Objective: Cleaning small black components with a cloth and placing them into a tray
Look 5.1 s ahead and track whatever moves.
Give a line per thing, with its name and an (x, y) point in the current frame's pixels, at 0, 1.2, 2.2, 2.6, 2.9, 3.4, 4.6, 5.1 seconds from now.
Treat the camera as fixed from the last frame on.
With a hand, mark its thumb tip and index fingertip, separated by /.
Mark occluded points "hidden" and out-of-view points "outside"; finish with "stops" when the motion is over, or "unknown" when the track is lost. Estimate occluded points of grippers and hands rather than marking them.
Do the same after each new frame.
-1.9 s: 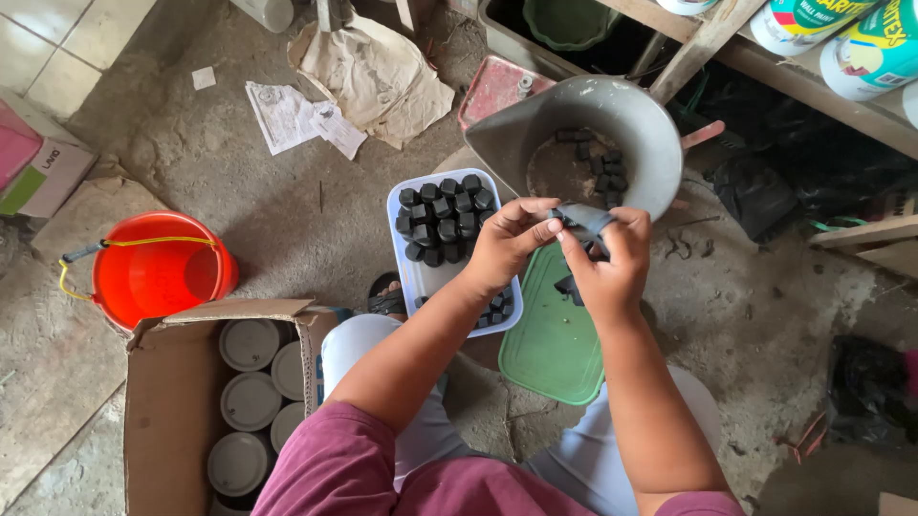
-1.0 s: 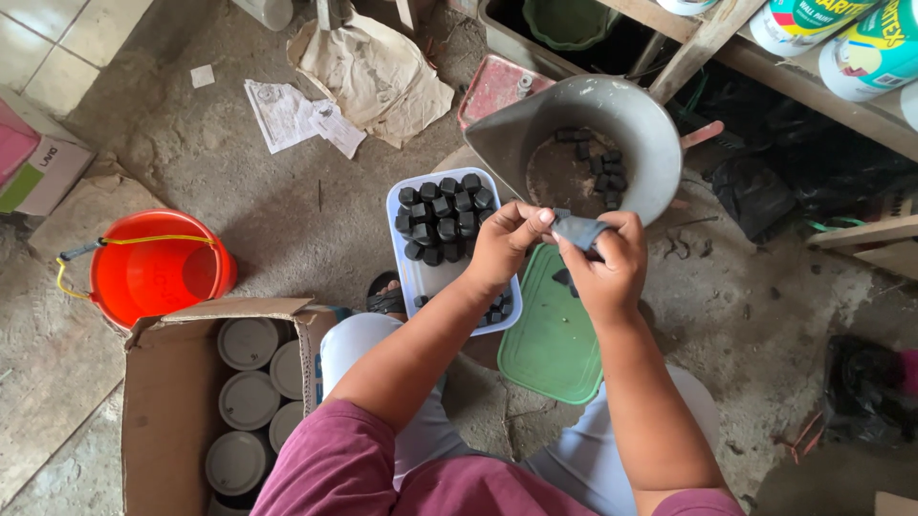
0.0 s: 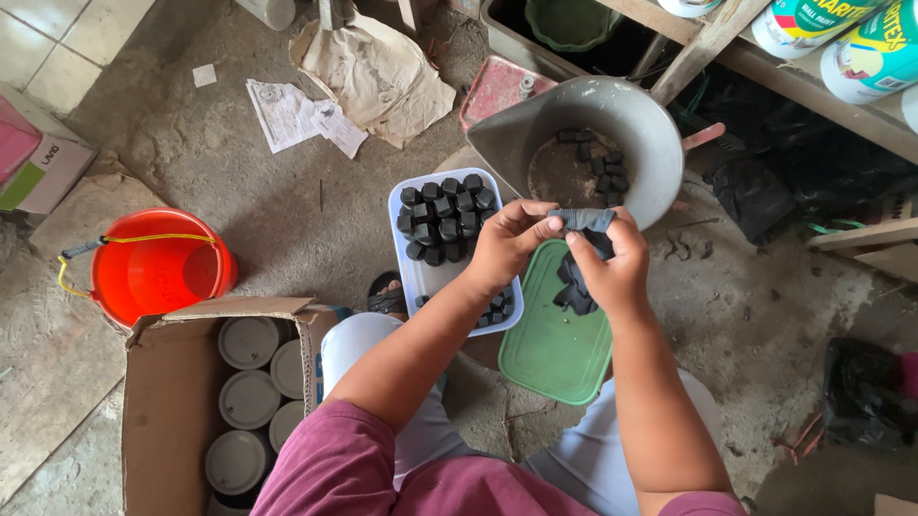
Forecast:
dark gray cloth: (588, 244) (568, 292) (597, 230) (593, 244) (566, 263) (569, 234) (555, 250) (561, 269)
small black hexagonal cap: (555, 216) (552, 210) (550, 221) (550, 215) (540, 226) (535, 229) hidden hidden
left hand: (557, 221)/(553, 206) (568, 230)/(554, 182) (564, 233)/(545, 202) (564, 228)/(548, 193) (587, 241)/(578, 205) (571, 224)/(566, 220) (556, 228)/(552, 230) (577, 236)/(575, 229)
right hand: (575, 230)/(589, 223) (578, 239)/(567, 220) (590, 227)/(594, 237) (589, 235)/(594, 226) (613, 217)/(588, 208) (601, 219)/(592, 215) (573, 250)/(573, 235) (590, 259)/(588, 265)

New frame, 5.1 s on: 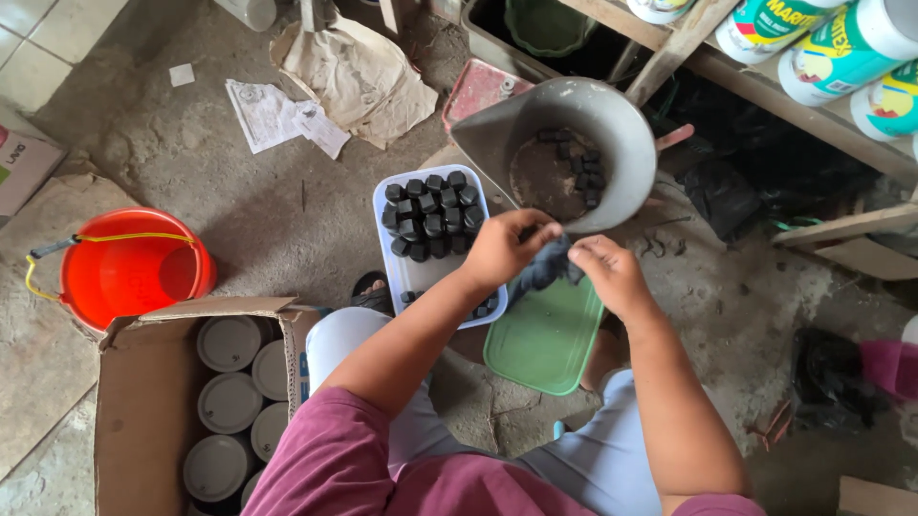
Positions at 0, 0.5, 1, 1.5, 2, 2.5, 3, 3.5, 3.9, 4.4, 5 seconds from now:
dark gray cloth: (545, 262) (570, 247) (564, 264) (569, 262) (560, 293) (567, 261) (549, 308) (545, 292) (586, 245) (578, 247) (587, 258)
small black hexagonal cap: hidden hidden hidden (547, 214) (547, 221) (550, 203) (549, 203) (539, 205) (551, 216) (555, 225) (559, 229)
left hand: (561, 228)/(558, 223) (580, 268)/(569, 256) (540, 219)/(570, 218) (539, 214)/(546, 198) (552, 233)/(550, 206) (545, 212)/(538, 188) (552, 218)/(546, 189) (553, 219)/(549, 199) (563, 238)/(549, 212) (559, 245)/(551, 220) (566, 245)/(561, 219)
right hand: (573, 252)/(571, 258) (599, 250)/(608, 269) (600, 243)/(594, 235) (572, 239)/(575, 233) (571, 254)/(566, 234) (556, 256)/(564, 235) (589, 264)/(560, 231) (575, 253)/(556, 229) (582, 235)/(589, 235) (565, 245)/(576, 253) (590, 240)/(597, 247)

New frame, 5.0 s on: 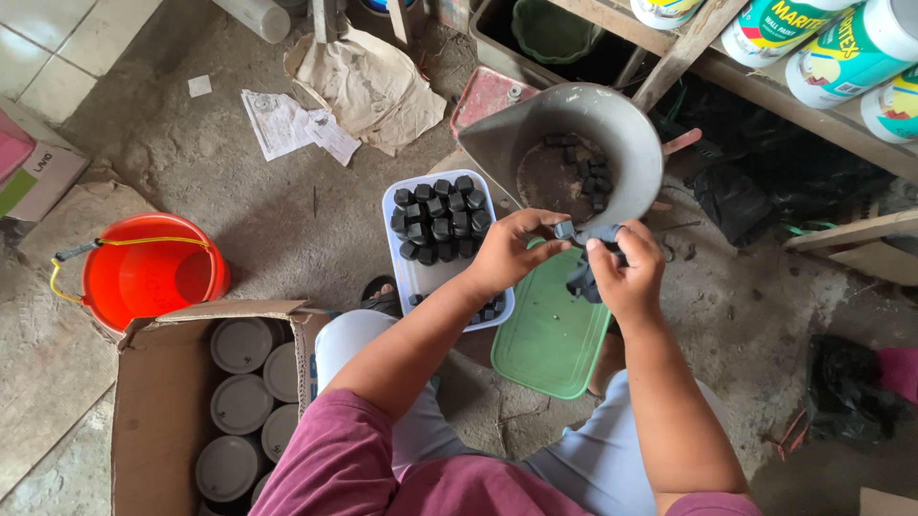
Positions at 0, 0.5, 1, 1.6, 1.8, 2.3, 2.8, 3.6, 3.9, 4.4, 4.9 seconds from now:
dark gray cloth: (592, 258) (595, 238) (596, 234) (592, 252) (598, 247) (578, 242) (554, 307) (573, 249) (572, 250) (568, 253) (566, 255)
small black hexagonal cap: (564, 229) (555, 233) (556, 235) (559, 229) (556, 211) (548, 215) (549, 214) (468, 265) (481, 270) hidden hidden
left hand: (571, 245)/(567, 219) (568, 248)/(563, 222) (560, 248)/(559, 226) (560, 245)/(554, 222) (555, 224)/(553, 198) (547, 216)/(548, 218) (559, 228)/(555, 198) (467, 279)/(474, 263) (467, 278)/(472, 271) (464, 277)/(474, 273) (475, 270)/(482, 261)
right hand: (595, 240)/(603, 247) (593, 238)/(599, 247) (593, 232)/(602, 243) (583, 248)/(598, 262) (598, 240)/(607, 255) (572, 244)/(579, 249) (593, 252)/(579, 245) (571, 262)/(585, 268) (570, 262)/(592, 274) (570, 266)/(579, 271) (568, 266)/(575, 270)

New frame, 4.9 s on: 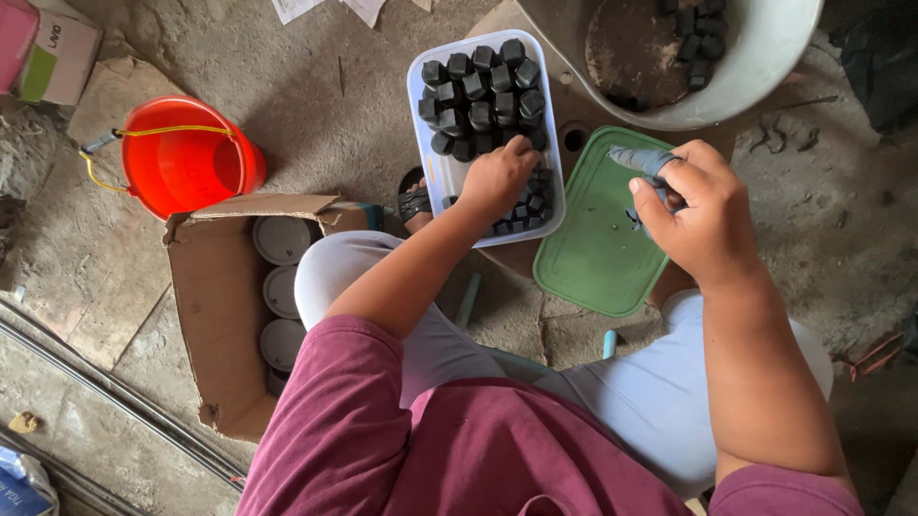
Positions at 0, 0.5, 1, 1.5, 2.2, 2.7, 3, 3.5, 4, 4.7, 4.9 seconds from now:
dark gray cloth: (644, 165) (645, 164) (649, 164) (634, 194) (645, 213) (760, 129) (643, 152) (633, 111) (679, 117) (682, 117) (661, 127)
small black hexagonal cap: hidden hidden hidden hidden hidden (656, 72) (601, 114) (603, 108) (617, 91) (632, 106) (629, 105)
left hand: (523, 170)/(532, 159) (520, 177)/(514, 173) (515, 175)/(530, 167) (553, 158)/(547, 152) (609, 78)/(603, 80) (652, 79)/(668, 46) (595, 128)/(610, 91) (592, 116)/(606, 80) (606, 114)/(611, 75) (623, 116)/(634, 77) (615, 112)/(624, 81)
right hand: (644, 180)/(654, 186) (646, 180)/(658, 189) (651, 178)/(660, 184) (631, 218)/(638, 203) (642, 242)/(648, 231) (725, 160)/(757, 136) (622, 186)/(641, 170) (625, 144)/(632, 125) (688, 109)/(694, 115) (692, 98)/(703, 116) (657, 122)/(672, 140)

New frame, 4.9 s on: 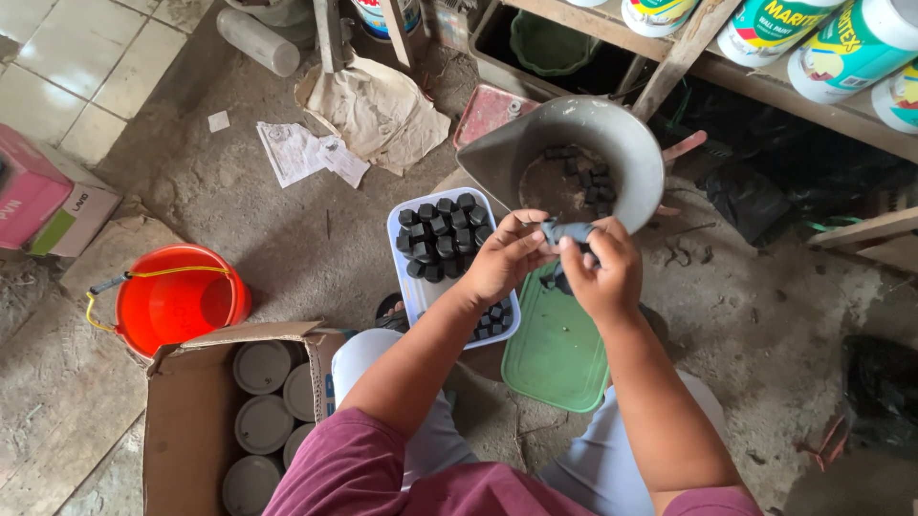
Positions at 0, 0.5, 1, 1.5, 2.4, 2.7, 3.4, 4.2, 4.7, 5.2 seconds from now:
dark gray cloth: (571, 241) (573, 235) (570, 237) (571, 237) (573, 239) (569, 243) (572, 276) (574, 240) (575, 245) (569, 240)
left hand: (541, 235)/(544, 214) (550, 236)/(551, 216) (546, 235)/(550, 220) (545, 235)/(550, 217) (531, 230)/(549, 218) (534, 233)/(550, 224) (549, 237)/(550, 221) (557, 246)/(547, 210) (556, 238)/(543, 214) (552, 245)/(536, 223)

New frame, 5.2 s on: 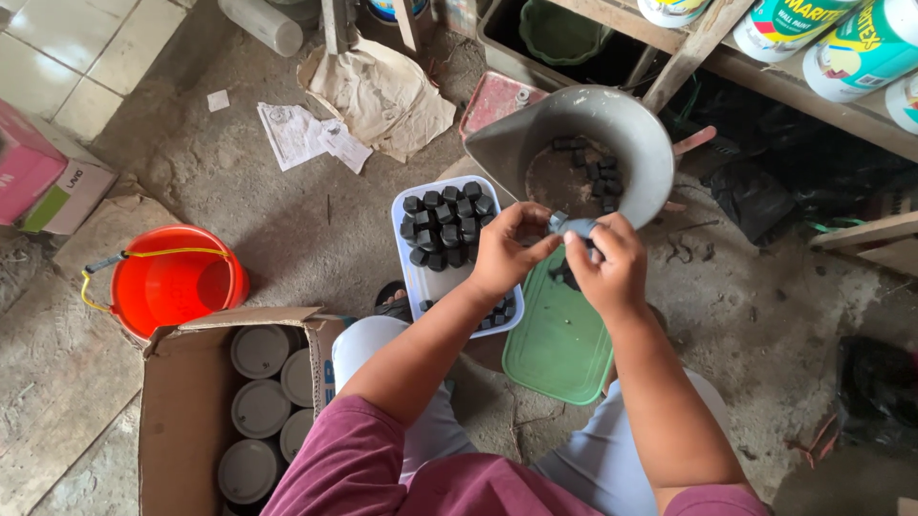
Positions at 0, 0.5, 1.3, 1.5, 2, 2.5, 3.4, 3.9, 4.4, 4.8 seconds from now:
dark gray cloth: (578, 234) (587, 226) (572, 233) (587, 227) (561, 232) (562, 229) (573, 236) (580, 233) (579, 237) (564, 292)
small black hexagonal cap: (556, 221) (552, 225) (543, 223) (539, 228) (528, 218) (532, 218) (549, 218) stops
left hand: (560, 237)/(545, 215) (559, 242)/(540, 200) (552, 240)/(536, 202) (548, 239)/(535, 202) (546, 240)/(528, 196) (554, 240)/(546, 201) (544, 213)/(543, 204) (548, 215)/(544, 205) (556, 219)/(546, 196) (557, 225)/(549, 199)
right hand: (574, 233)/(586, 248) (586, 224)/(598, 239) (568, 234)/(581, 249) (593, 221)/(599, 237) (555, 242)/(571, 245) (556, 239)/(573, 245) (563, 234)/(581, 248) (571, 230)/(585, 244) (572, 235)/(584, 243) (576, 244)/(565, 221)

